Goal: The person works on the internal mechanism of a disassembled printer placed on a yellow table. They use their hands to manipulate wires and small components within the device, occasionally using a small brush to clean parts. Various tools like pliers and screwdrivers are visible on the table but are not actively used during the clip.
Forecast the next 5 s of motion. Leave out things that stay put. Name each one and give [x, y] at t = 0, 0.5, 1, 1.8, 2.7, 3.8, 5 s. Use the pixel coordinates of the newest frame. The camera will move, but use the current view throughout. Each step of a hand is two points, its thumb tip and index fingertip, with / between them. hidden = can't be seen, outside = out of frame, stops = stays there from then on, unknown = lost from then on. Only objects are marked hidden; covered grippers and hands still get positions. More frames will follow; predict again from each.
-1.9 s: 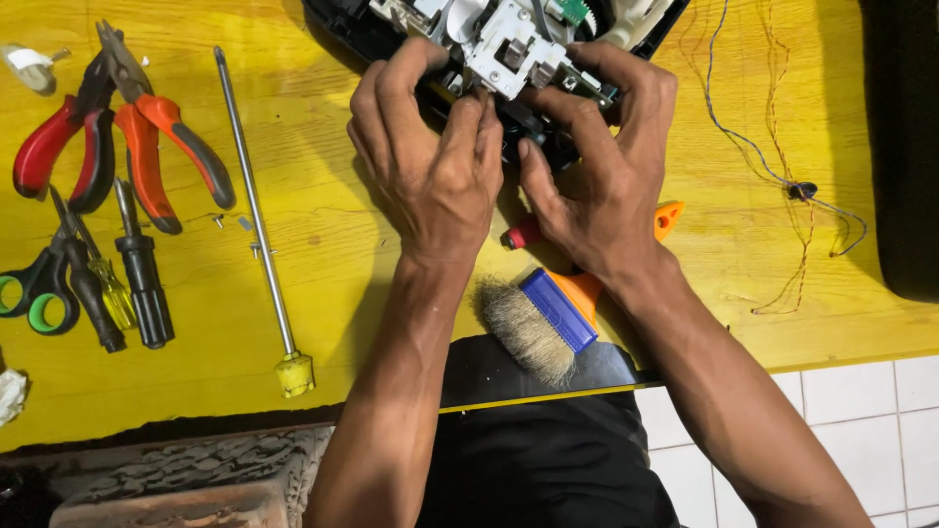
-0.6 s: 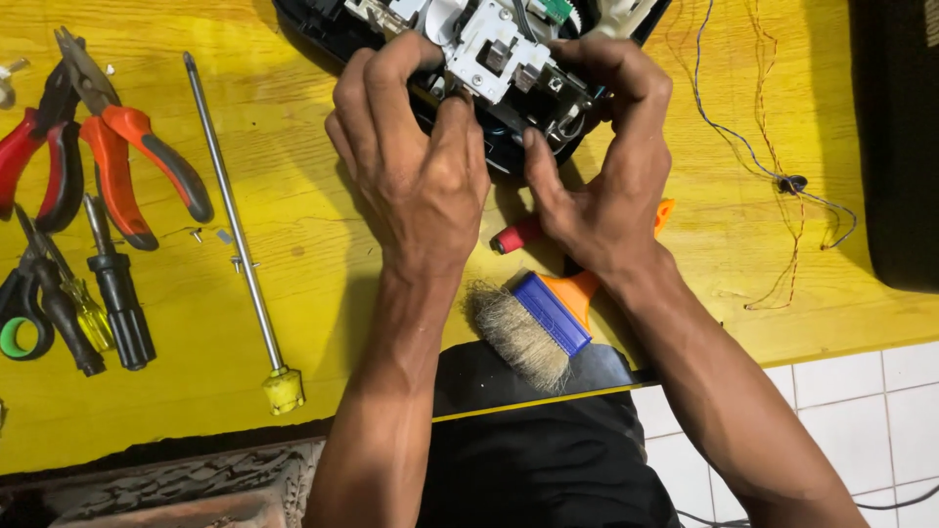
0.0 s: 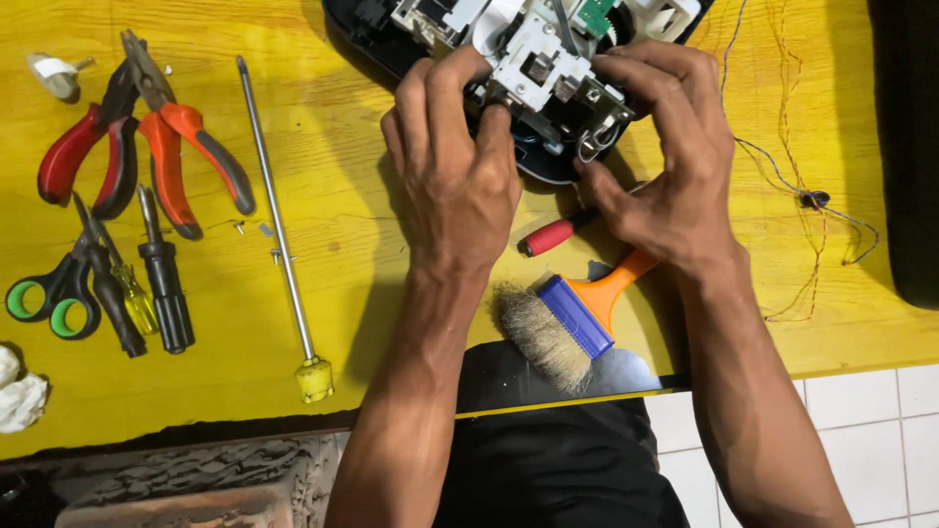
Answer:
blue and black wire with white connector: hidden hidden hidden hidden hidden [489, 95] [508, 100]
left hand: [478, 88]/[496, 130] [471, 94]/[491, 127] [484, 95]/[493, 119] [496, 96]/[499, 110] [489, 96]/[497, 118] [487, 102]/[498, 131] [495, 91]/[496, 129]
right hand: [590, 150]/[604, 64] [567, 154]/[603, 68] [613, 152]/[615, 67] [689, 109]/[648, 82] [623, 136]/[643, 67] [583, 120]/[602, 63] [586, 121]/[610, 83]

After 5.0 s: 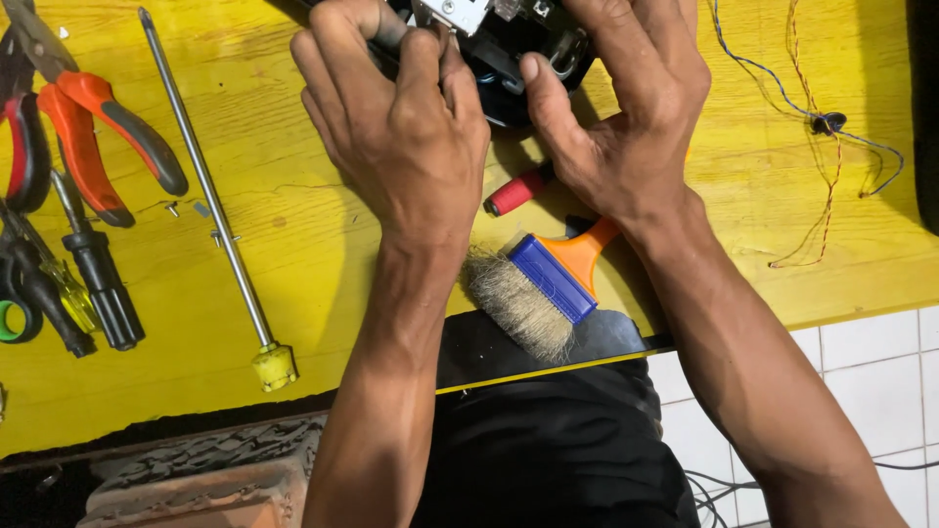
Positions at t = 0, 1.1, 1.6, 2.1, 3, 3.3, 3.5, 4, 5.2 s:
blue and black wire with white connector: [439, 29] [443, 27] [452, 32] [448, 33] [455, 38] [459, 35] [466, 40] [437, 44] [444, 44]
left hand: [423, 19]/[427, 67] [432, 11]/[429, 71] [424, 25]/[428, 76] [425, 24]/[426, 50] [449, 34]/[444, 52] [454, 39]/[445, 51] [458, 45]/[453, 51] [424, 50]/[425, 72] [419, 64]/[428, 33]
right hand: [537, 47]/outside [540, 46]/[563, 0] [538, 51]/[567, 23] [544, 47]/[574, 50] [523, 48]/outside [525, 46]/outside [527, 44]/outside [539, 45]/[562, 20] [548, 43]/outside

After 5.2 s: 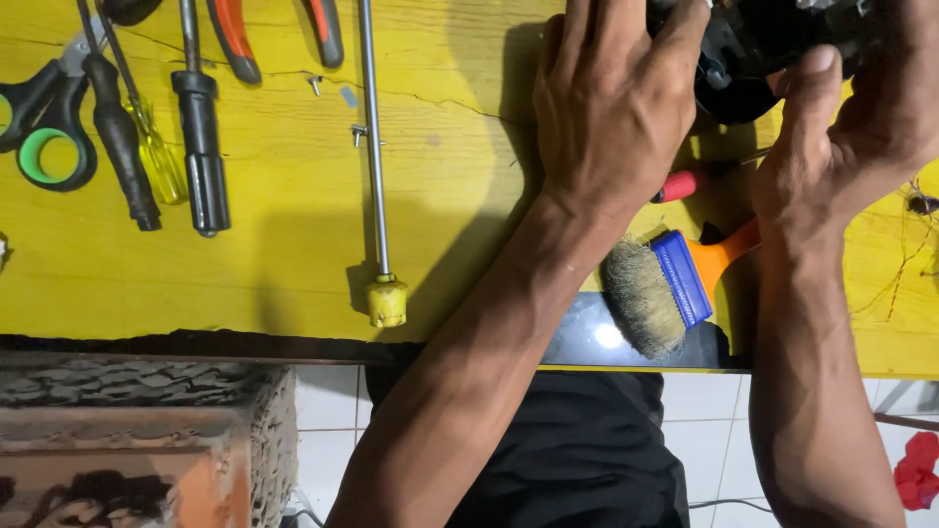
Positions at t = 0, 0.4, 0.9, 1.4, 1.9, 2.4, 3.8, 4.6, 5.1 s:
blue and black wire with white connector: [707, 4] [707, 29] [689, 31] [711, 17] [704, 3] [699, 3] [703, 0] [717, 6] [710, 4]
left hand: [660, 17]/outside [676, 15]/[695, 26] [681, 26]/[682, 13] [693, 26]/[679, 23] [683, 10]/[668, 62] [689, 5]/[673, 44] [673, 17]/outside [698, 22]/[686, 17] [689, 15]/[698, 15]
right hand: [838, 40]/outside [849, 39]/outside [862, 31]/outside [832, 50]/[832, 52] [801, 64]/[869, 4] [813, 42]/[883, 4] [847, 31]/outside [851, 35]/outside [813, 46]/[878, 39]

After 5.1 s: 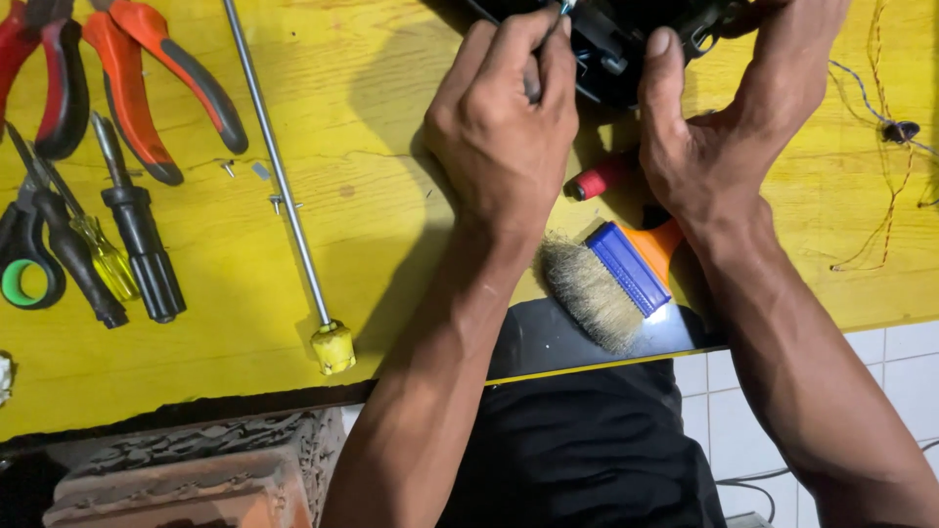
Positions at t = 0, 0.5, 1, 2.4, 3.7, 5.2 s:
blue and black wire with white connector: [565, 6] hidden hidden hidden outside outside
left hand: [551, 20]/[556, 20] [523, 37]/[537, 69] [525, 29]/[534, 94] [529, 7]/[559, 7] outside/[576, 3] outside/[570, 5]
right hand: [680, 21]/[738, 1] [683, 19]/[735, 8] [681, 18]/[717, 32] [687, 22]/[721, 27] [675, 23]/outside [697, 12]/outside

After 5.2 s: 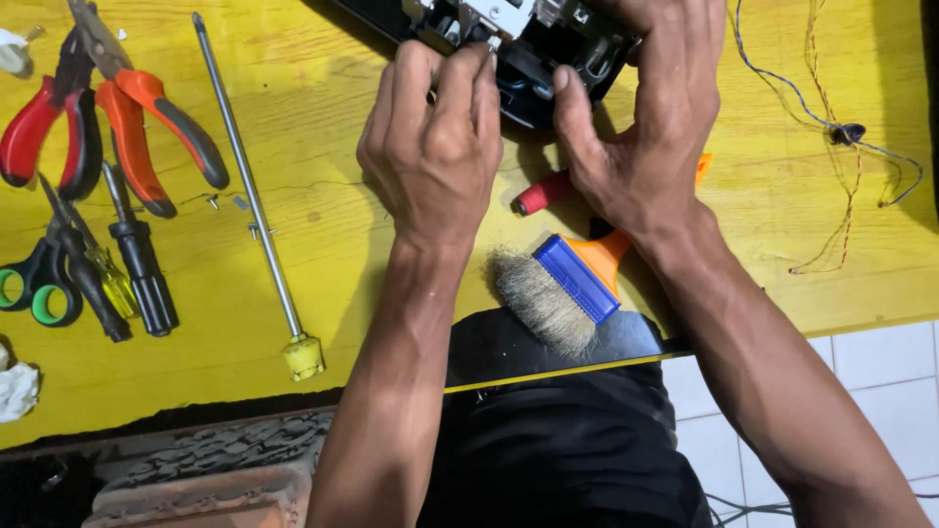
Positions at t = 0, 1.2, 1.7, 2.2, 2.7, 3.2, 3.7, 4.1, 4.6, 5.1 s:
blue and black wire with white connector: [491, 44] [474, 66] [460, 68] [456, 59] [443, 62] [446, 61] [452, 59] [445, 62] [457, 59] [469, 60]
left hand: [483, 46]/[479, 52] [466, 70]/[460, 71] [453, 75]/[447, 87] [449, 69]/[443, 84] [438, 66]/[431, 85] [444, 67]/[434, 86] [451, 66]/[437, 83] [442, 65]/[432, 88] [451, 64]/[444, 83] [461, 73]/[458, 81]
right hand: [571, 53]/[608, 12] [518, 90]/[508, 34] [482, 100]/[476, 29] [493, 93]/[482, 36] [506, 91]/[496, 32] [488, 104]/[493, 55] [490, 90]/[499, 57] [489, 91]/[490, 38] [533, 109]/[527, 74] [515, 91]/[510, 21]

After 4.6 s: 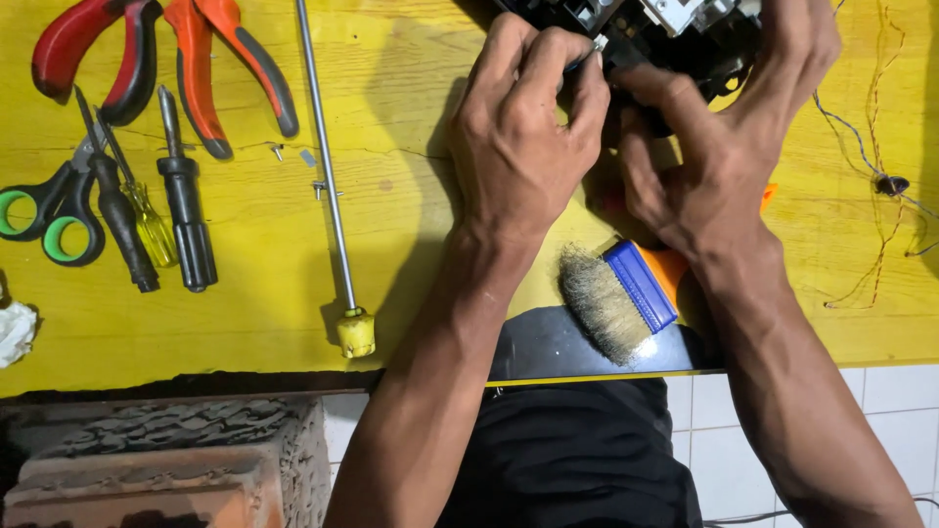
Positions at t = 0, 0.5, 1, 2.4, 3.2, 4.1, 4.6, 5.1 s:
blue and black wire with white connector: [597, 44] [603, 48] hidden [582, 14] [613, 10] [595, 58] [586, 42] [578, 27]
left hand: [585, 48]/[579, 66] [587, 60]/[588, 67] [581, 52]/[583, 52] [574, 33]/[564, 16] outside/[588, 14] [586, 8]/[566, 21] [560, 17]/outside [567, 64]/outside
right hand: [639, 110]/[637, 74] [629, 89]/[644, 16] [666, 84]/[687, 62] [708, 83]/[700, 48] [712, 73]/[699, 47] [691, 81]/[680, 55] [638, 89]/[649, 27] [573, 74]/[611, 14]

